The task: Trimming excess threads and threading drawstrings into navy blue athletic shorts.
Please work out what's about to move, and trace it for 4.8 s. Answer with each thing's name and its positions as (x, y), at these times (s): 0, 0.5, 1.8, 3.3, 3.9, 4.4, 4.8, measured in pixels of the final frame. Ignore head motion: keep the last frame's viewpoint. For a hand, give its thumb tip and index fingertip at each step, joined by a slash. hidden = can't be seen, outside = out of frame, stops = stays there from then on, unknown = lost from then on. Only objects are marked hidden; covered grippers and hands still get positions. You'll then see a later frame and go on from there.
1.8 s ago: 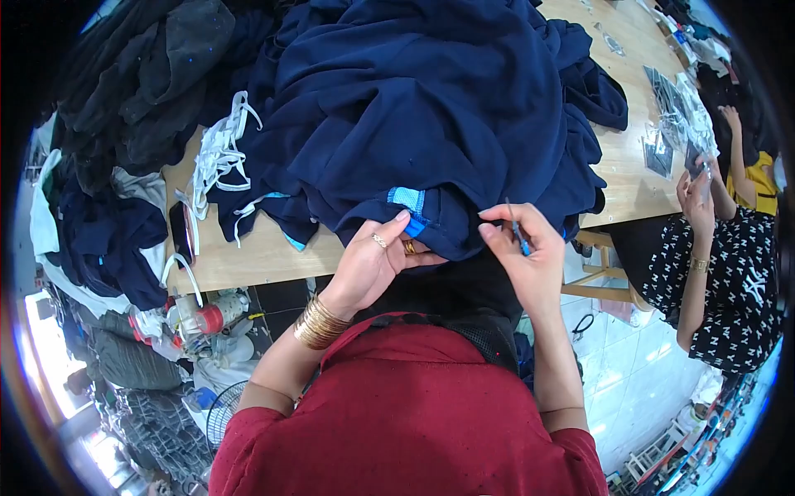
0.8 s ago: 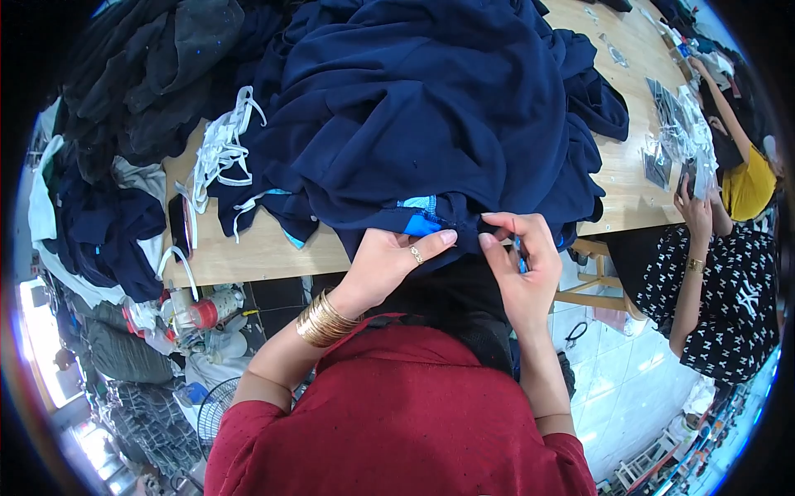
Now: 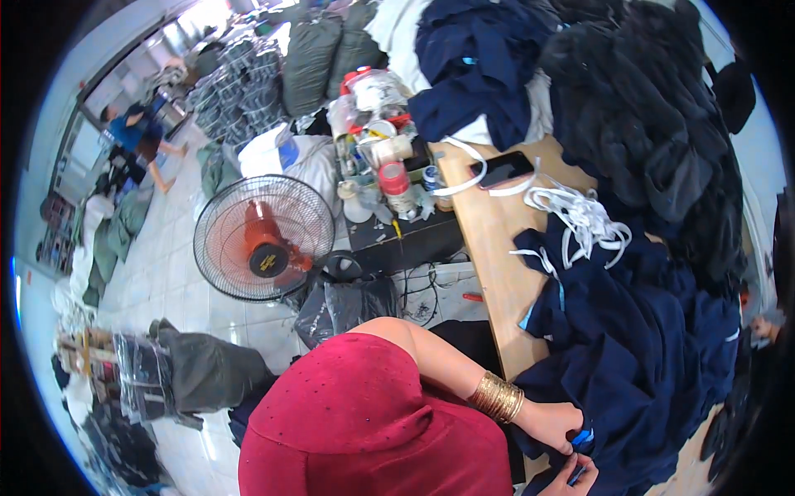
blue-handled thread snips: (576, 474) (580, 463) (553, 494) (546, 493) (553, 488) stops
navy blue athletic shorts: (627, 384) (632, 363) (632, 402) (622, 427) stops
left hand: (568, 453)/(564, 442) (566, 449)/(565, 436) (564, 469)/(566, 461) (561, 463)/(560, 458) (561, 467)/(560, 463) stops
right hand: (579, 453)/(580, 460) (575, 453)/(579, 452) (556, 476)/(566, 480) (546, 483)/(553, 487) (553, 480)/(554, 484) stops

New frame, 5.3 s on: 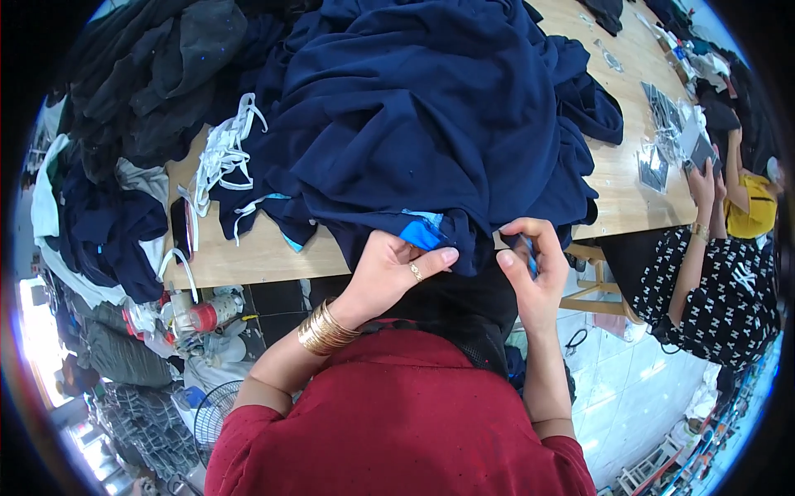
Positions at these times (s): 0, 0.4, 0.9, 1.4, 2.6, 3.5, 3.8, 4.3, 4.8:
blue-handled thread snips: (528, 254) (503, 236) (432, 179) (470, 199) (427, 241) (548, 158) (547, 158) (534, 165) (474, 224)
navy blue athletic shorts: (422, 146) (410, 120) (382, 115) (378, 136) (399, 142) (408, 145) (414, 143) (408, 143) (400, 144)
left hand: (452, 256)/(446, 253) (444, 255)/(435, 239) (422, 269)/(424, 261) (355, 233)/(369, 215) (361, 201)/(374, 233) (347, 180)/(358, 190) (349, 179)/(363, 186) (410, 196)/(414, 202) (399, 201)/(407, 209)
right hand: (498, 247)/(508, 235) (477, 227)/(481, 223) (422, 182)/(426, 167) (443, 200)/(449, 196) (407, 242)/(400, 228) (514, 151)/(514, 152) (513, 152)/(513, 155) (495, 165)/(492, 168) (453, 238)/(471, 206)

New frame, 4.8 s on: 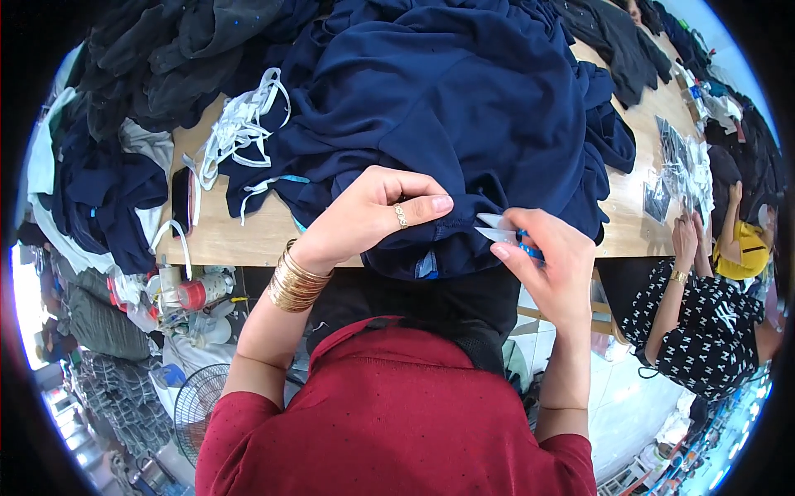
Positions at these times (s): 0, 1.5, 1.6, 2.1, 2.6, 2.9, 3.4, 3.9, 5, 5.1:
blue-handled thread snips: (511, 236) (496, 243) (497, 242) (497, 240) (493, 239) (490, 239) (518, 231) (500, 238) (520, 224) (509, 234)
left hand: (447, 204)/(448, 212) (454, 216)/(450, 226) (453, 215)/(450, 224) (455, 215)/(447, 229) (458, 210)/(440, 230) (460, 207)/(441, 229) (455, 221)/(449, 224) (453, 212)/(455, 185) (452, 220)/(454, 190) (449, 228)/(455, 196)
right hand: (489, 247)/(509, 219) (474, 254)/(500, 232) (475, 252)/(501, 232) (473, 247)/(502, 235) (473, 246)/(498, 231) (468, 246)/(496, 231) (499, 234)/(517, 226) (481, 243)/(506, 227) (486, 228)/(506, 200) (483, 232)/(499, 214)

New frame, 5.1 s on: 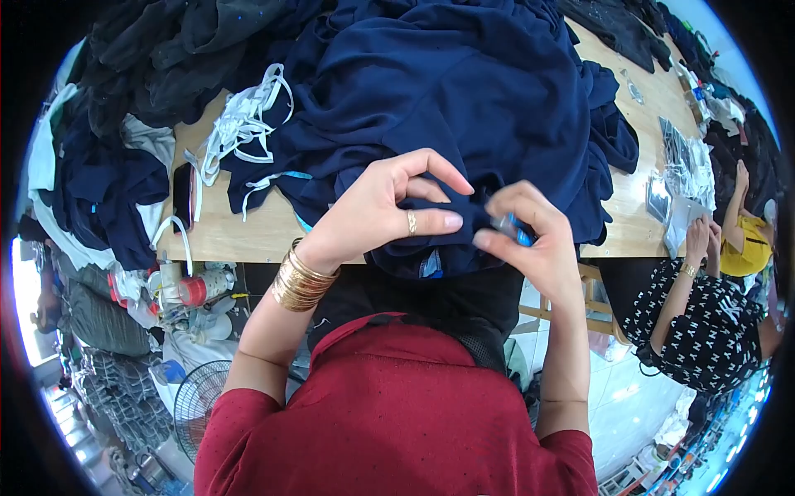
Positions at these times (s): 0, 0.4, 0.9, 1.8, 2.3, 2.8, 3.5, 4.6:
blue-handled thread snips: (512, 229) (600, 197) (607, 192) (469, 270) (550, 216) (685, 271) (654, 231) (552, 234)
navy blue athletic shorts: (453, 143) (454, 152) (456, 154) (442, 142) (445, 137) (462, 142) (438, 151) (467, 147)
left hand: (452, 222)/(458, 190) (388, 198)/(393, 191) (387, 191)/(390, 202) (378, 115)/(394, 110) (482, 243)/(478, 239) (373, 171)/(365, 121) (347, 197)/(341, 173) (463, 197)/(463, 188)
right hand: (486, 227)/(501, 208) (565, 187)/(568, 189) (578, 186)/(579, 182) (475, 259)/(467, 249) (513, 217)/(520, 189) (666, 245)/(670, 242) (640, 210)/(641, 215) (537, 219)/(543, 212)

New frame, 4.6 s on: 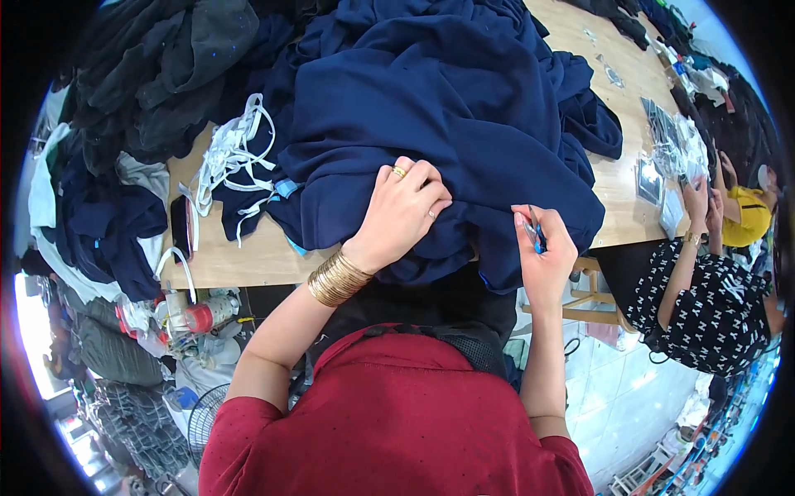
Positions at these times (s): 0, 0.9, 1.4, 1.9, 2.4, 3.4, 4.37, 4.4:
blue-handled thread snips: (535, 232) (467, 227) (466, 220) (537, 193) (550, 177) (575, 143) (505, 222) (516, 218)
navy blue athletic shorts: (441, 155) (425, 154) (424, 151) (380, 178) (384, 152) (423, 150) (431, 182) (432, 183)
left hand: (443, 204)/(441, 196) (419, 190)/(418, 203) (430, 191)/(433, 198) (428, 204)/(425, 214) (447, 284)/(435, 286) (330, 91)/(322, 87) (399, 164)/(408, 143) (398, 168)/(404, 147)
right hand: (518, 218)/(524, 211) (457, 229)/(473, 221) (454, 224)/(472, 215) (523, 199)/(537, 190) (558, 88)/(565, 87) (557, 124)/(562, 129) (506, 224)/(501, 207) (513, 218)/(510, 202)

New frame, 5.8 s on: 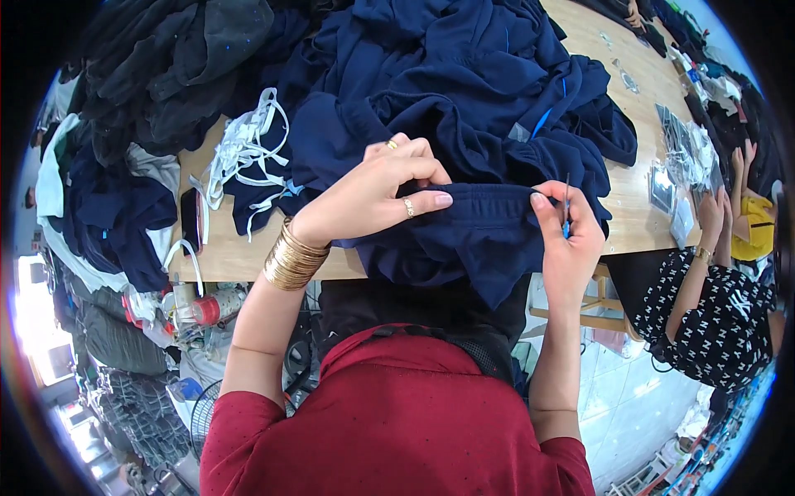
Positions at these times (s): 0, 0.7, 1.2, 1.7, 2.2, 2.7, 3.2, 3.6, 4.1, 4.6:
blue-handled thread snips: (566, 213) (527, 237) (528, 231) (535, 217) (572, 222) (527, 198) (544, 226) (549, 203) (524, 212) (539, 223)
navy blue athletic shorts: (447, 186) (440, 196) (444, 197) (457, 198) stops
left hand: (442, 204)/(432, 192) (456, 202)/(445, 199) (445, 258)/(447, 247) (454, 172)/(453, 157) (440, 182)/(435, 165) (460, 198)/(452, 176) (473, 223)/(468, 195) (477, 228)/(467, 198) (480, 200)/(482, 188) (476, 184)/(480, 179)
right hand: (534, 197)/(540, 192) (504, 245)/(525, 218) (502, 224)/(527, 204) (532, 219)/(557, 173) (541, 212)/(552, 190) (495, 200)/(495, 199) (511, 210)/(513, 196) (512, 203)/(512, 206) (509, 212)/(517, 198) (517, 235)/(516, 240)

